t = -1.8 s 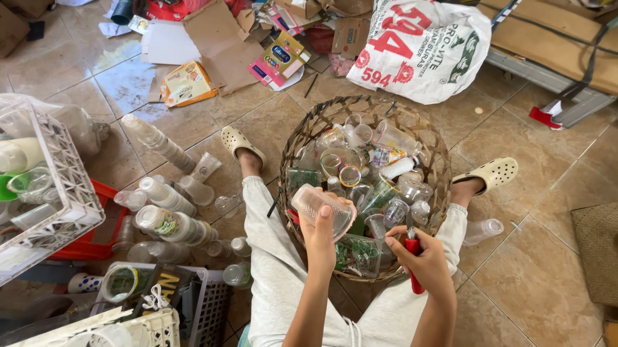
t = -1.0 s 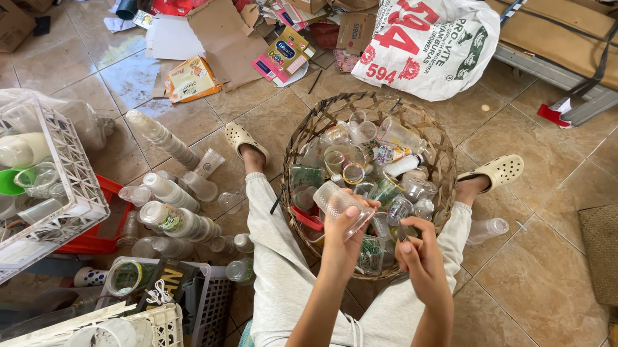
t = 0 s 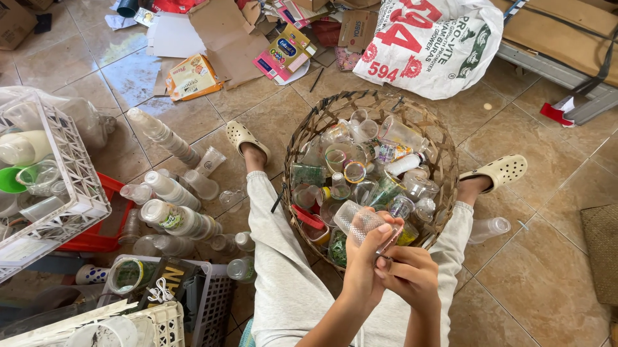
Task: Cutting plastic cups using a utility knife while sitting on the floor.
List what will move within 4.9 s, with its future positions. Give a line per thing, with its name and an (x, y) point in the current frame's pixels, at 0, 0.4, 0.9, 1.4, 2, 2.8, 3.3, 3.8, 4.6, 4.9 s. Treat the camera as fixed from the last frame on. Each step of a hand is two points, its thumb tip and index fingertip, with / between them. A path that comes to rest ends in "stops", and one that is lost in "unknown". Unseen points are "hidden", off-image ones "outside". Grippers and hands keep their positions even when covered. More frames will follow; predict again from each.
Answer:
clear textured plastic cup: (367, 227) (363, 225) (370, 232) (374, 227) (375, 227) (379, 234) (381, 236) (364, 230) (339, 241) (344, 239)
left hand: (383, 230)/(373, 208) (381, 228)/(368, 206) (392, 237)/(381, 211) (385, 229)/(384, 213) (390, 232)/(385, 213) (399, 238)/(389, 214) (404, 247)/(388, 217) (385, 244)/(356, 204) (354, 233)/(329, 219) (357, 233)/(339, 218)
right hand: (376, 268)/(382, 268) (371, 264)/(378, 261) (399, 251)/(401, 251) (386, 257)/(392, 253) (388, 260)/(394, 257) (398, 267)/(403, 260) (410, 267)/(412, 263) (385, 273)/(389, 265) (371, 270)/(376, 266) (377, 273)/(382, 265)

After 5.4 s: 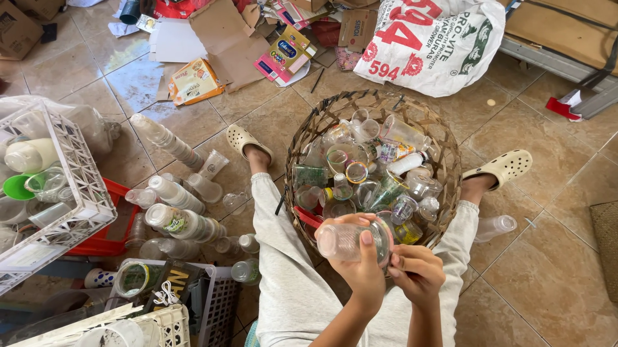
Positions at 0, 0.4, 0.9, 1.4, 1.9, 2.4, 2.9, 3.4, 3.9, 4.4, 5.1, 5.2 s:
clear textured plastic cup: (353, 242) (356, 241) (359, 235) (358, 234) (353, 231) (360, 231) (357, 233) (354, 232) (352, 229) (348, 223) (359, 223) (359, 223)
left hand: (371, 232)/(345, 220) (372, 232)/(349, 219) (377, 226)/(357, 214) (379, 230)/(356, 211) (376, 226)/(353, 210) (382, 228)/(360, 212) (373, 231)/(354, 210) (367, 228)/(350, 209) (370, 225)/(350, 208) (368, 221)/(353, 208) (369, 222)/(365, 211) (369, 223)/(365, 210)
right hand: (388, 269)/(393, 259) (391, 272)/(394, 262) (392, 265)/(391, 258) (389, 267)/(386, 263) (388, 259)/(390, 255) (397, 253)/(392, 245) (386, 262)/(388, 256) (380, 264)/(388, 250) (383, 254)/(384, 242) (380, 245)/(379, 237) (373, 251)/(377, 248) (372, 252)/(375, 249)

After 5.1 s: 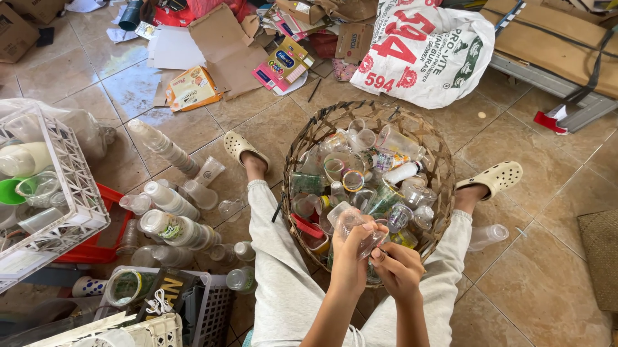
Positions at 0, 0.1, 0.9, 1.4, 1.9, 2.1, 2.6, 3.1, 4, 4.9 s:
clear textured plastic cup: (356, 227) (357, 228) (340, 236) (347, 242) (351, 243) (353, 244) (343, 237) (353, 242) (337, 219) (341, 230)
red utility knife: hidden hidden (417, 263) (392, 260) (394, 261) (393, 262) (388, 274) (398, 273) (405, 261) (405, 260)
left hand: (366, 226)/(362, 216) (366, 227)/(362, 215) (360, 229)/(337, 214) (369, 235)/(338, 221) (373, 238)/(342, 225) (374, 239)/(342, 225) (363, 228)/(340, 217) (375, 235)/(342, 222) (337, 214)/(337, 203) (363, 223)/(335, 209)
right hand: (370, 256)/(373, 253) (368, 257)/(371, 254) (415, 251)/(422, 238) (390, 265)/(391, 245) (394, 267)/(397, 237) (392, 270)/(394, 238) (383, 267)/(378, 240) (390, 253)/(385, 247) (385, 249)/(383, 245) (395, 259)/(387, 239)

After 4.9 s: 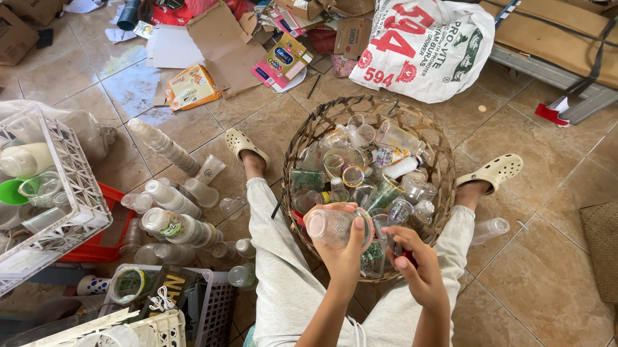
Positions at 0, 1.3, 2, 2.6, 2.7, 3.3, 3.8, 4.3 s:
clear textured plastic cup: (339, 227) (350, 238) (351, 240) (354, 242) (355, 242) (364, 249) (359, 250) (367, 250)
left hand: (361, 220)/(333, 207) (372, 233)/(341, 215) (373, 234)/(344, 216) (377, 238)/(346, 218) (379, 239)/(347, 219) (389, 250)/(356, 231) (385, 248)/(354, 228) (395, 251)/(360, 232)
right hand: (394, 256)/(387, 236) (388, 269)/(392, 240) (394, 264)/(391, 242) (394, 265)/(395, 240) (395, 264)/(395, 240) (403, 266)/(405, 245) (409, 271)/(414, 238) (411, 270)/(404, 249)

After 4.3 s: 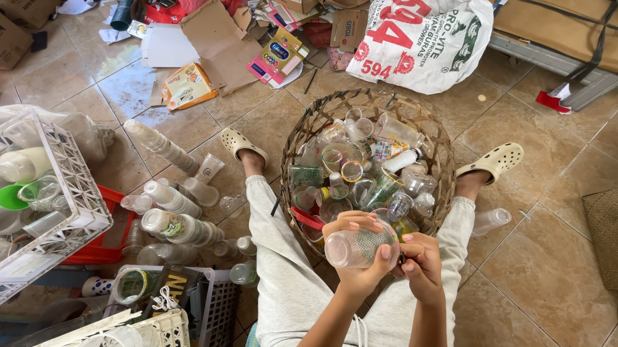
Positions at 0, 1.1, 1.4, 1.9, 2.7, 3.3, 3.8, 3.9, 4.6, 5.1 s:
clear textured plastic cup: (361, 246) (352, 252) (353, 253) (348, 253) (348, 254) (347, 251) (353, 244) (354, 244) (338, 241) (333, 241)
red utility knife: (402, 262) hidden hidden (394, 270) (394, 269) (391, 262) (400, 264) (401, 262) (388, 257) (385, 259)
left hand: (389, 246)/(354, 228) (374, 254)/(349, 230) (374, 250)/(347, 230) (369, 250)/(342, 229) (369, 253)/(342, 233) (368, 248)/(341, 229) (378, 249)/(350, 221) (379, 251)/(344, 221) (360, 232)/(326, 215) (354, 227)/(320, 215)
right hand: (408, 264)/(401, 244) (388, 283)/(386, 274) (392, 274)/(391, 267) (398, 278)/(395, 253) (397, 277)/(405, 244) (390, 267)/(396, 233) (402, 268)/(408, 231) (402, 266)/(408, 230) (380, 261)/(384, 240) (376, 262)/(378, 238)

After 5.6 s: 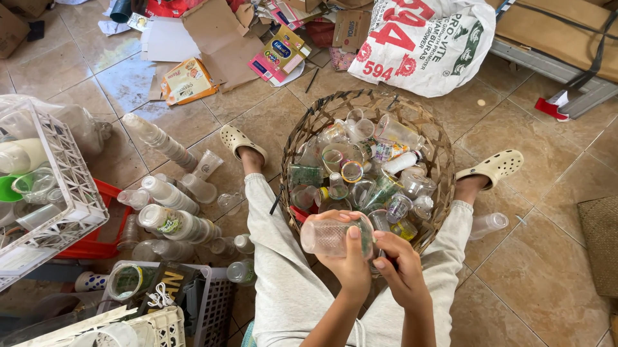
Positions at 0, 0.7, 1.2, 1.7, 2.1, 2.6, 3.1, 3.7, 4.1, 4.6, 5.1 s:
clear textured plastic cup: (337, 237) (346, 228) (347, 228) (352, 224) (345, 225) (349, 223) (349, 223) (354, 228) (346, 228) (324, 210) (360, 212)
red utility knife: (384, 256) (394, 260) (396, 263) (395, 264) (397, 262) (399, 263) (401, 260) (401, 258) (402, 251) (398, 240) (388, 254)
left hand: (356, 229)/(326, 213) (360, 227)/(339, 206) (367, 225)/(342, 205) (368, 226)/(347, 200) (367, 223)/(337, 203) (371, 223)/(344, 201) (372, 225)/(345, 201) (380, 233)/(357, 207) (367, 231)/(344, 206) (340, 206)/(319, 187) (357, 211)/(373, 204)
right hand: (378, 261)/(376, 242) (389, 261)/(388, 229) (381, 251)/(383, 253) (386, 252)/(382, 251) (380, 245)/(375, 237) (384, 244)/(376, 237) (385, 241)/(379, 234) (385, 242)/(379, 236) (385, 232)/(381, 227) (380, 239)/(382, 236) (370, 246)/(369, 235)

